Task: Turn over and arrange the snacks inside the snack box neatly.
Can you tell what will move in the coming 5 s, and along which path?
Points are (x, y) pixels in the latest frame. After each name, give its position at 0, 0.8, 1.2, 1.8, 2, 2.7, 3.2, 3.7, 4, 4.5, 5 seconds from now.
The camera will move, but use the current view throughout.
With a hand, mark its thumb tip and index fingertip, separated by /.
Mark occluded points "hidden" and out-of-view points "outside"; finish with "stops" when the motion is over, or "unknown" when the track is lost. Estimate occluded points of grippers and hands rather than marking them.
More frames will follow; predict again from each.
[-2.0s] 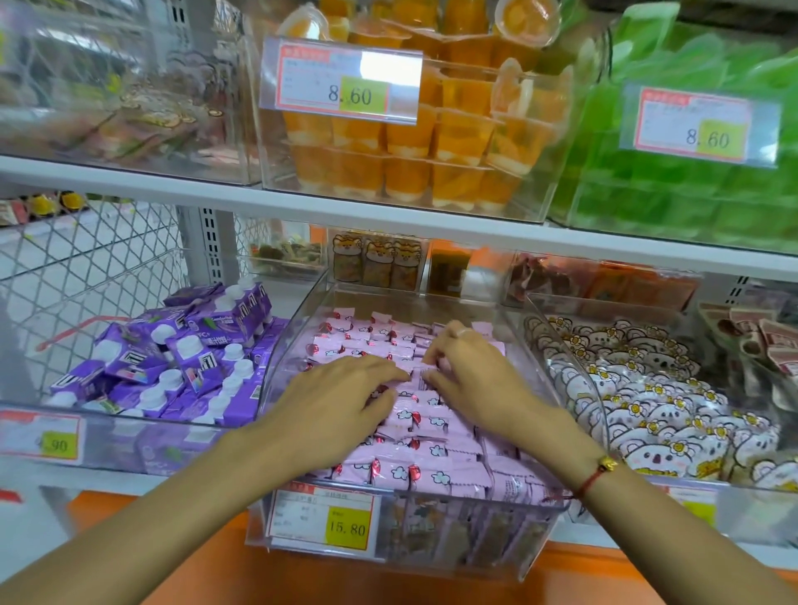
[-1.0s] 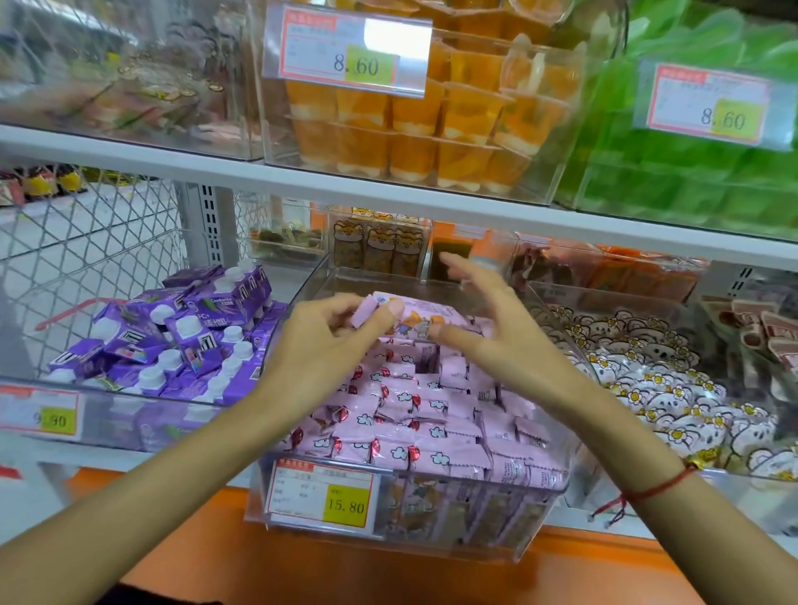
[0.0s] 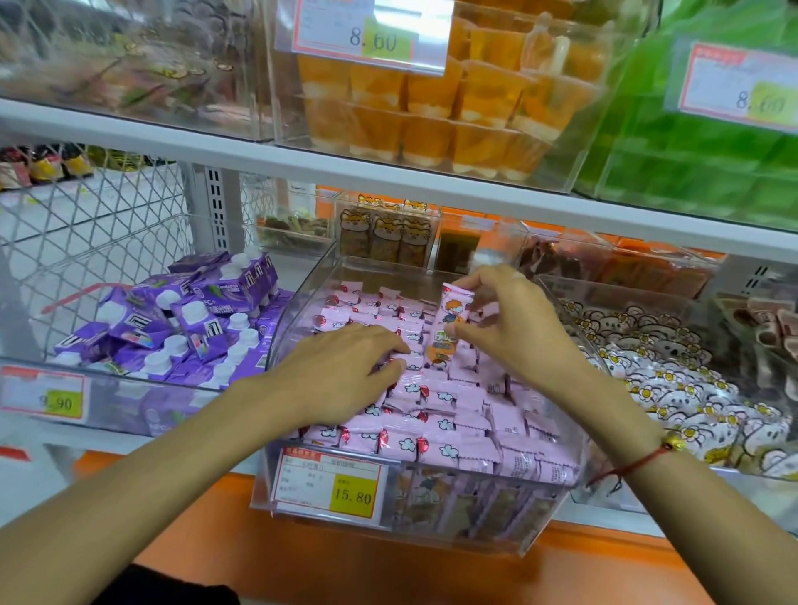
pink wrapped snack bar: hidden hidden hidden (459, 286) (459, 281) (418, 311) (462, 291) hidden hidden hidden hidden
left hand: (406, 354)/(413, 340) (417, 342)/(425, 340) (426, 349)/(436, 328) (417, 344)/(432, 330) (433, 331)/(417, 260) (420, 282)/(431, 304) (407, 343)/(422, 328) (405, 344)/(422, 331) (408, 343)/(423, 327) (430, 345)/(439, 331) (424, 346)/(430, 334)
right hand: (446, 325)/(453, 291) (450, 314)/(437, 308) (422, 341)/(423, 334) (478, 251)/(475, 236) (504, 246)/(496, 240) (423, 338)/(406, 277) (457, 290)/(486, 250) (440, 333)/(422, 322) (454, 345)/(421, 334) (431, 326)/(431, 323) (435, 291)/(436, 294)

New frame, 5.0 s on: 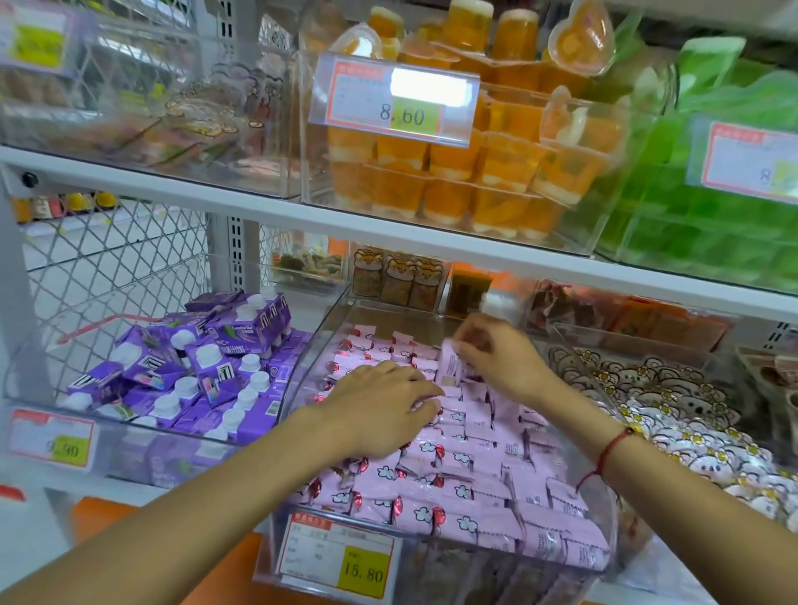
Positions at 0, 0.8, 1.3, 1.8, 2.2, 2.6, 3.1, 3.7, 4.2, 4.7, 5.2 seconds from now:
pink wrapped snack bar: (450, 367) (434, 331) (486, 328) (484, 319) (456, 342) hidden hidden hidden hidden hidden hidden
pink wrapped snack bar: hidden hidden hidden hidden hidden hidden hidden (453, 334) (474, 345) (448, 354) (483, 328)
left hand: (438, 398)/(443, 384) (436, 324)/(425, 354) (431, 332)/(433, 342) (426, 378)/(426, 366) (426, 375)/(431, 350) (426, 376)/(435, 366) (432, 378)/(441, 370) (429, 382)/(440, 370) (452, 388)/(464, 307) (434, 326)/(441, 342) (423, 377)/(438, 345)
right hand: (450, 341)/(451, 343) (488, 328)/(501, 296) (476, 335)/(479, 318) (478, 314)/(494, 303) (458, 351)/(461, 313) (449, 379)/(450, 386) (444, 360)/(445, 361) (466, 298)/(463, 303) (526, 322)/(506, 326) (457, 357)/(447, 303) (475, 327)/(488, 314)

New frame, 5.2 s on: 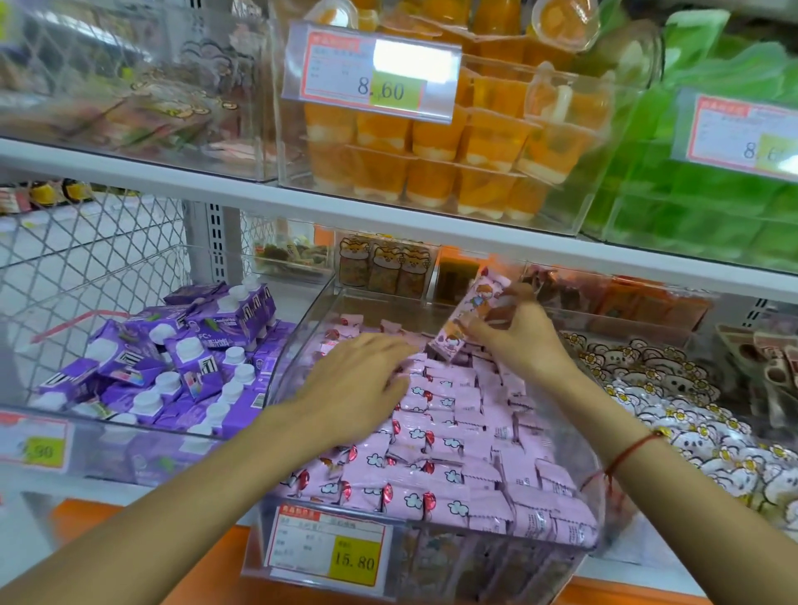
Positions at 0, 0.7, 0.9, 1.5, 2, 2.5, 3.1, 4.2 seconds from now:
pink wrapped snack bar: hidden hidden hidden hidden (437, 314) (461, 320) (465, 320) hidden
left hand: (411, 365)/(425, 332) (409, 371)/(417, 348) (410, 351)/(424, 330) (424, 351)/(440, 339) (423, 349)/(434, 348) (448, 327)/(441, 318) (426, 285)/(433, 319) (411, 346)/(428, 341)
right hand: (463, 313)/(475, 299) (438, 342)/(433, 336) (461, 362)/(427, 351) (435, 330)/(429, 325) (457, 275)/(457, 280) (494, 295)/(479, 300) (463, 329)/(461, 318) (440, 344)/(425, 344)

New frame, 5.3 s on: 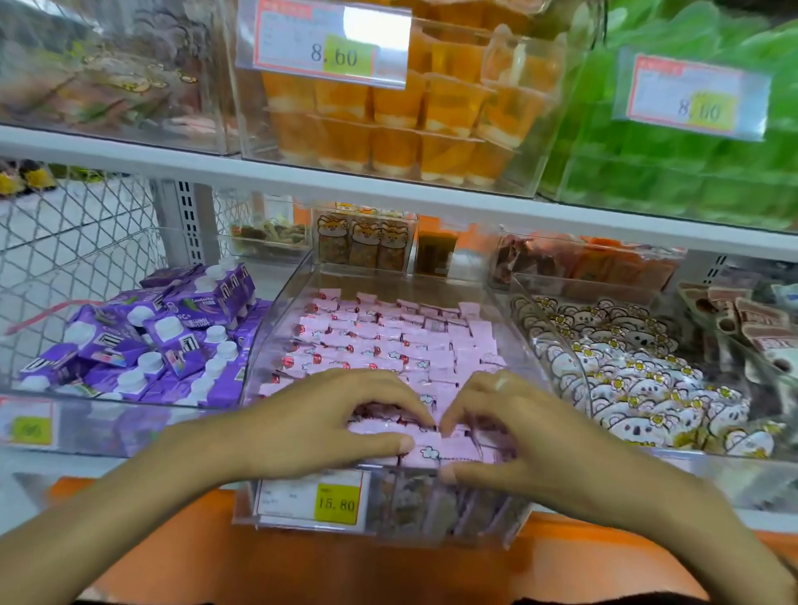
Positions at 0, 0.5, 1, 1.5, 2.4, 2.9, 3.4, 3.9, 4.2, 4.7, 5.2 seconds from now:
pink wrapped snack bar: (458, 452) (453, 463) (478, 403) (477, 344) (496, 340) (480, 403) (449, 488) stops
pink wrapped snack bar: hidden hidden hidden hidden hidden hidden hidden hidden (449, 425) (474, 382) (447, 332)
left hand: (423, 442)/(442, 424) (432, 448)/(437, 431) (429, 445)/(437, 429) (459, 403)/(477, 328) (430, 419)/(429, 414) (422, 446)/(422, 434) (423, 449)/(420, 434) (456, 436)/(439, 402) (455, 447)/(448, 397) (458, 448)/(446, 397) (411, 319)/(434, 337)
right hand: (433, 470)/(433, 434) (438, 449)/(443, 437) (501, 337)/(499, 352) (542, 311)/(523, 325) (502, 347)/(513, 311) (474, 407)/(485, 351) (455, 454)/(446, 454) (434, 430)/(440, 415) (440, 405)/(446, 422) (503, 327)/(501, 339) (522, 312)/(512, 287)

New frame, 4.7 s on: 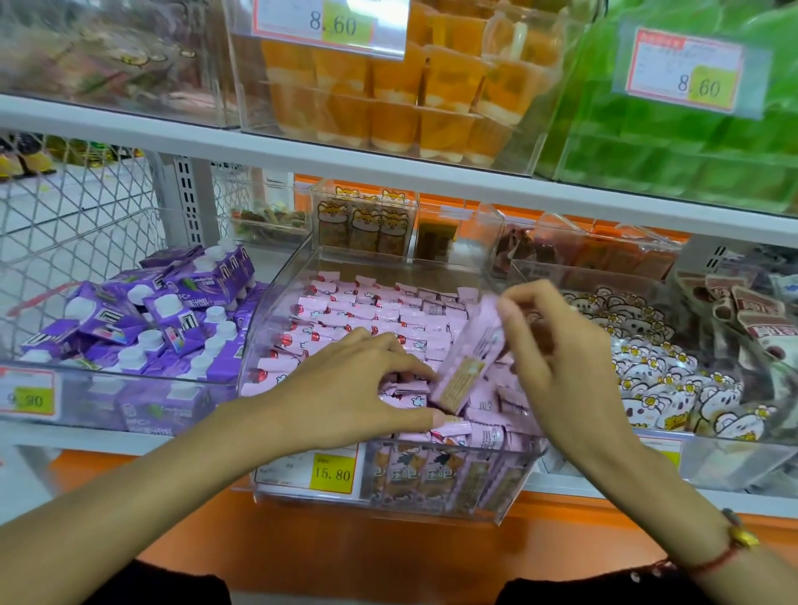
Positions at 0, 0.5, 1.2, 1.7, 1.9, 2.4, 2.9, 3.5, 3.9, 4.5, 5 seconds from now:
pink wrapped snack bar: (469, 357) (443, 307) (481, 313) (453, 366) (452, 386) hidden hidden hidden hidden hidden hidden
pink wrapped snack bar: hidden hidden hidden hidden hidden hidden (443, 379) (475, 312) (424, 315) (487, 303) (452, 361)
left hand: (451, 419)/(442, 374) (408, 294)/(429, 311) (430, 391)/(425, 380) (416, 392)/(422, 390) (416, 393)/(418, 390) (425, 384)/(430, 369) (425, 399)/(437, 391) (452, 349)/(434, 297) (417, 298)/(438, 318) (417, 376)/(433, 359) (418, 372)/(429, 361)
right hand: (498, 303)/(496, 314) (517, 289)/(508, 266) (471, 322)/(509, 249) (437, 368)/(447, 325) (444, 382)/(449, 362) (462, 353)/(443, 354) (439, 362)/(447, 363) (533, 280)/(522, 285) (469, 321)/(471, 256) (475, 309)/(528, 241) (456, 355)/(452, 325)

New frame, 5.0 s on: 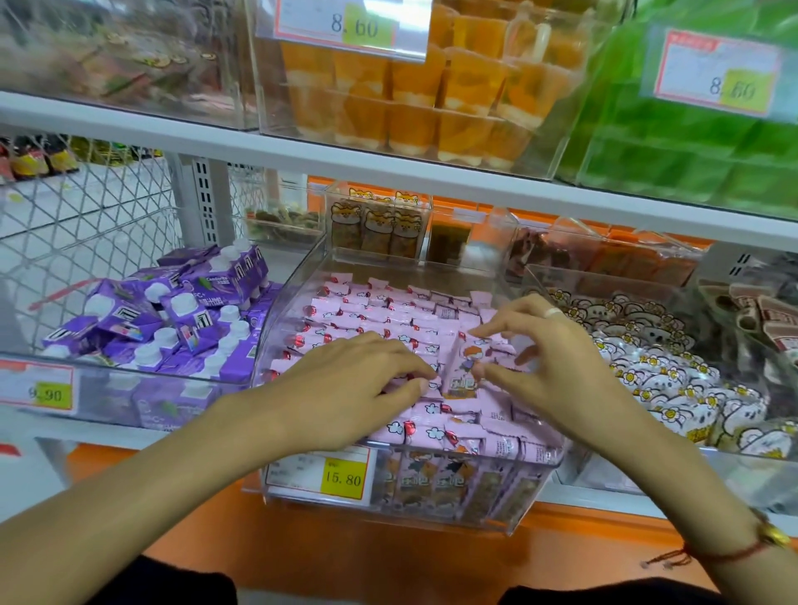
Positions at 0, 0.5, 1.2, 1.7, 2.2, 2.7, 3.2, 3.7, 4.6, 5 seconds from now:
pink wrapped snack bar: hidden hidden (455, 345) (476, 305) (440, 315) (496, 290) (459, 352) hidden hidden hidden
left hand: (431, 378)/(442, 366) (431, 378)/(446, 367) (435, 385)/(453, 369) (451, 335)/(428, 310) (439, 283)/(444, 334) (434, 378)/(451, 362) (434, 376)/(452, 361) (436, 364)/(452, 345) (433, 370)/(456, 353) (457, 315)/(453, 292)
right hand: (469, 361)/(466, 331) (470, 350)/(450, 349) (460, 306)/(459, 311) (531, 277)/(508, 283) (440, 342)/(435, 289) (493, 298)/(525, 232) (461, 350)/(455, 317) (471, 326)/(450, 326) (485, 258)/(487, 264) (519, 260)/(510, 263)

